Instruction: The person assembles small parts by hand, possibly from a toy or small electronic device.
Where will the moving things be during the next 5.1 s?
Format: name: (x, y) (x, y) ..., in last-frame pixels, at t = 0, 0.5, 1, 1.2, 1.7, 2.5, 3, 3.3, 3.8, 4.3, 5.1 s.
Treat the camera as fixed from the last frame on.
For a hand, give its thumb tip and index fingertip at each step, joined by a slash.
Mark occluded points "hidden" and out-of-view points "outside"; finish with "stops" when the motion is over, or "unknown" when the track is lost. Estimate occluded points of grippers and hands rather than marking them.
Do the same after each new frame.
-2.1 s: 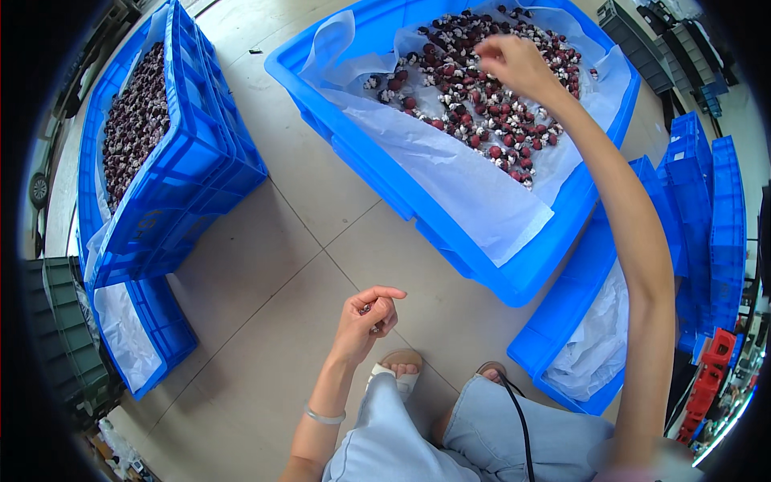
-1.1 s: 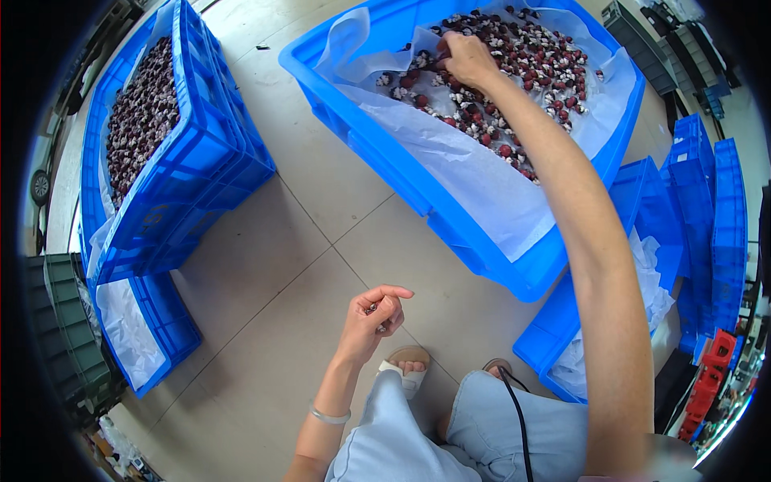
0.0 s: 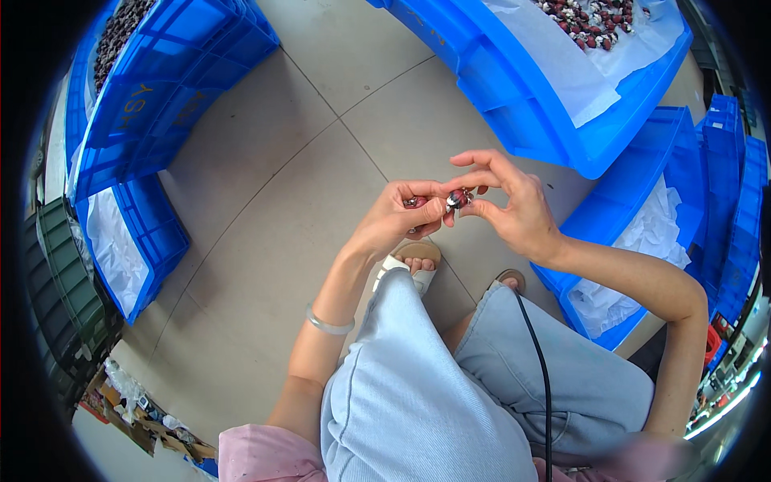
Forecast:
handful of maroon and white figurines: (414, 205) (419, 197) (419, 196) (421, 197) (416, 195) (405, 183) (404, 184) (400, 186) (389, 199) (383, 185) (370, 191)
maroon and white figurine: (457, 200) (456, 195) (456, 192) (455, 194) (448, 192) (448, 175) (444, 181) (439, 184) (447, 230) hidden hidden
left hand: (447, 201)/(460, 198) (451, 198)/(458, 195) (455, 195)/(454, 200) (457, 202)/(452, 201) (452, 200)/(450, 187) (447, 185)/(436, 178) (436, 180)/(446, 169) (430, 181)/(444, 175) (410, 180)/(432, 169) (390, 147)/(406, 149) (388, 159)/(401, 153)
right hand: (472, 205)/(460, 167) (466, 197)/(460, 160) (466, 195)/(456, 162) (466, 197)/(455, 164) (462, 192)/(450, 165) (455, 178)/(450, 183) (455, 182)/(443, 200) (450, 196)/(445, 202) (482, 251)/(481, 232) outside outside

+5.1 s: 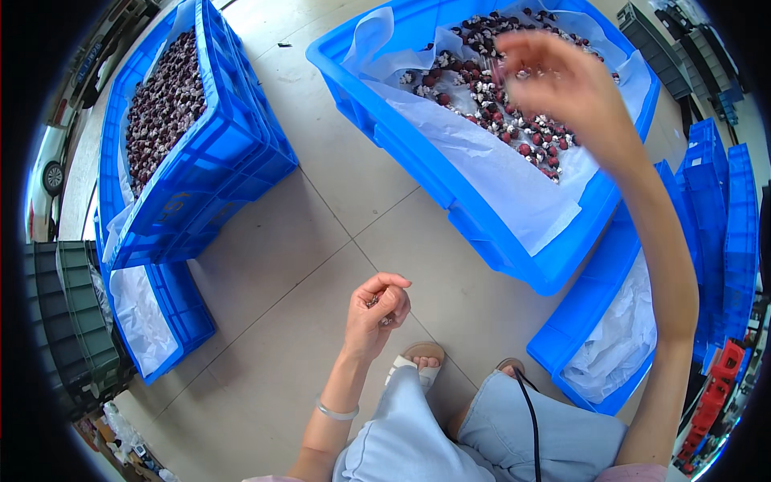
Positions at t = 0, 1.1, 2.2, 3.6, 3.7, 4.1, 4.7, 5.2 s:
handful of maroon and white figurines: (381, 312) (412, 309) (413, 312) (390, 297) (380, 294) (387, 294) (386, 294) (381, 304)
maroon and white figurine: (498, 66) (447, 311) (450, 310) hidden hidden hidden hidden hidden
maroon and white figurine: hidden hidden hidden hidden hidden hidden (502, 32) (504, 169)
left hand: (394, 288)/(404, 281) (443, 310)/(446, 297) (449, 316)/(447, 299) (416, 287)/(422, 287) (406, 284)/(413, 285) (414, 285)/(422, 281) (410, 286)/(421, 283) (406, 293)/(418, 288)
right hand: (518, 91)/(502, 53) (463, 315)/(463, 305) (461, 315)/(463, 300) (525, 31)/(510, 16) (505, 29)/(493, 12) (506, 40)/(504, 32) (503, 34)/(504, 31) (512, 184)/(503, 130)

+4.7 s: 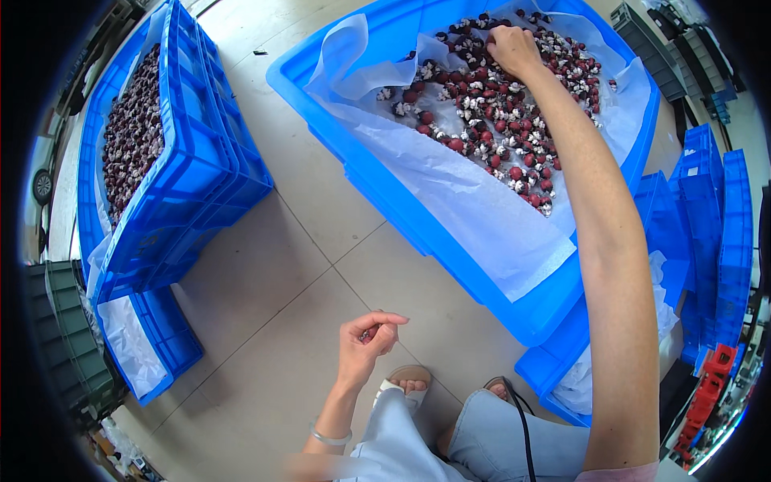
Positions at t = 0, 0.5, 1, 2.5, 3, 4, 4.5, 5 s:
handful of maroon and white figurines: (369, 334) (364, 348) (388, 350) (398, 337) (393, 356) (379, 337) (389, 335) (399, 333)
maroon and white figurine: (492, 40) (493, 235) (420, 348) (433, 340) (575, 183) hidden hidden hidden
white tissue paper liner: (458, 202) (458, 202) (458, 202) (458, 202) (458, 202) (458, 187) (445, 210) (437, 220)
left hand: (393, 325)/(404, 321) (389, 337)/(401, 332) (417, 353)/(423, 342) (427, 336)/(435, 328) (425, 360)/(435, 350) (406, 334)/(419, 327) (417, 331)/(429, 328) (425, 328)/(435, 327)
right hand: (493, 43)/(493, 39) (501, 253)/(494, 187) (427, 362)/(412, 325) (439, 352)/(439, 313) (579, 185)/(578, 154) (431, 77)/(406, 65) (349, 128)/(338, 116) (501, 275)/(447, 252)

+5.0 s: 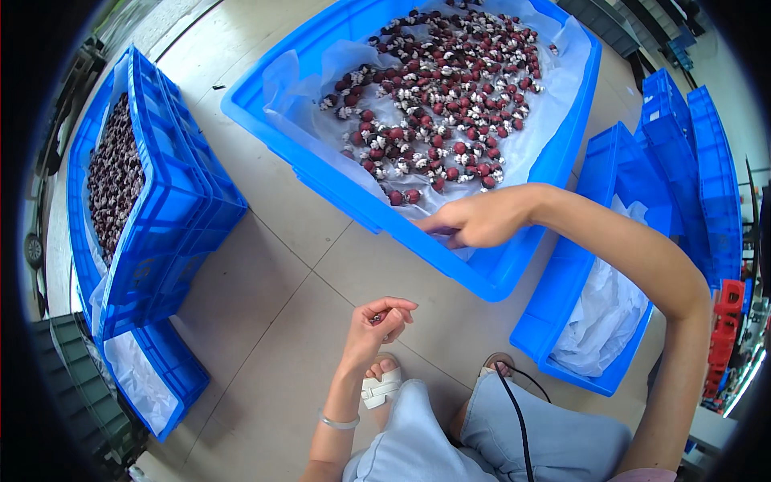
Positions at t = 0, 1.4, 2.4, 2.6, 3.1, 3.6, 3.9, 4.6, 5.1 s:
handful of maroon and white figurines: (377, 318) (375, 325) (380, 337) (381, 336) (385, 347) (388, 356) (386, 356) (387, 353) (388, 350)
maroon and white figurine: hidden (405, 106) (419, 324) (419, 324) (411, 334) (405, 337) (403, 336) (402, 331) (404, 341)
white tissue paper liner: (383, 200) (422, 202) stops
left hand: (401, 309)/(411, 307) (399, 309)/(407, 311) (418, 336)/(416, 325) (418, 334)/(415, 321) (406, 323)/(423, 333) (401, 329)/(417, 341) (399, 328)/(416, 341) (397, 323)/(412, 338) (398, 321)/(408, 336)
right hand: (457, 240)/(403, 229) (408, 123)/(410, 106) (434, 328)/(418, 310) (435, 323)/(422, 316) (426, 322)/(419, 320) (414, 323)/(411, 323) stops

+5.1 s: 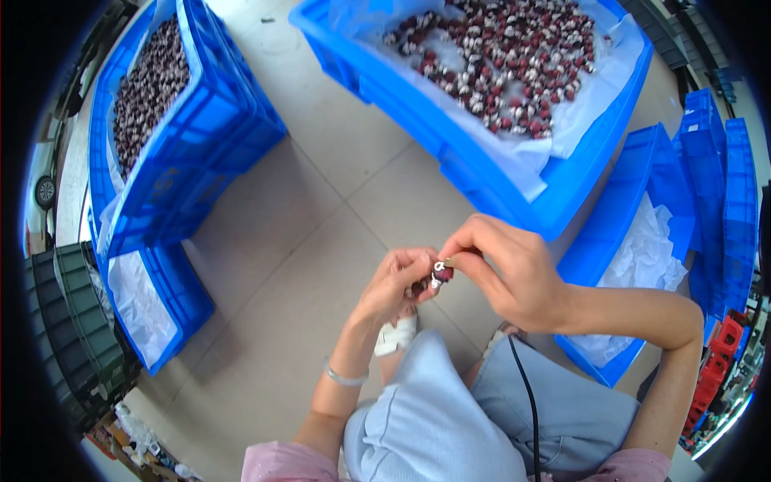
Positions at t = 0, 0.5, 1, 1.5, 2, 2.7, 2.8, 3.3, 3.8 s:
handful of maroon and white figurines: (417, 287) (399, 282) (393, 282) (394, 278) (394, 287) (386, 289) (386, 289) (387, 289) (389, 295)
maroon and white figurine: hidden hidden (424, 45) (434, 241) (426, 254) (406, 245) (407, 244) stops
left hand: (433, 257)/(439, 276) (410, 247)/(425, 269) (401, 247)/(415, 267) (416, 259)/(434, 259) (416, 260)/(431, 274) (402, 258)/(389, 277) (402, 258)/(390, 277) (402, 259)/(391, 275) (400, 257)/(407, 283)
right hand: (460, 243)/(459, 243) (463, 45)/(449, 38) (435, 56)/(416, 43) (462, 229)/(424, 210) (444, 241)/(417, 233) (413, 226)/(412, 239) (412, 225)/(412, 240) (412, 223)/(414, 241) (415, 247)/(405, 235)

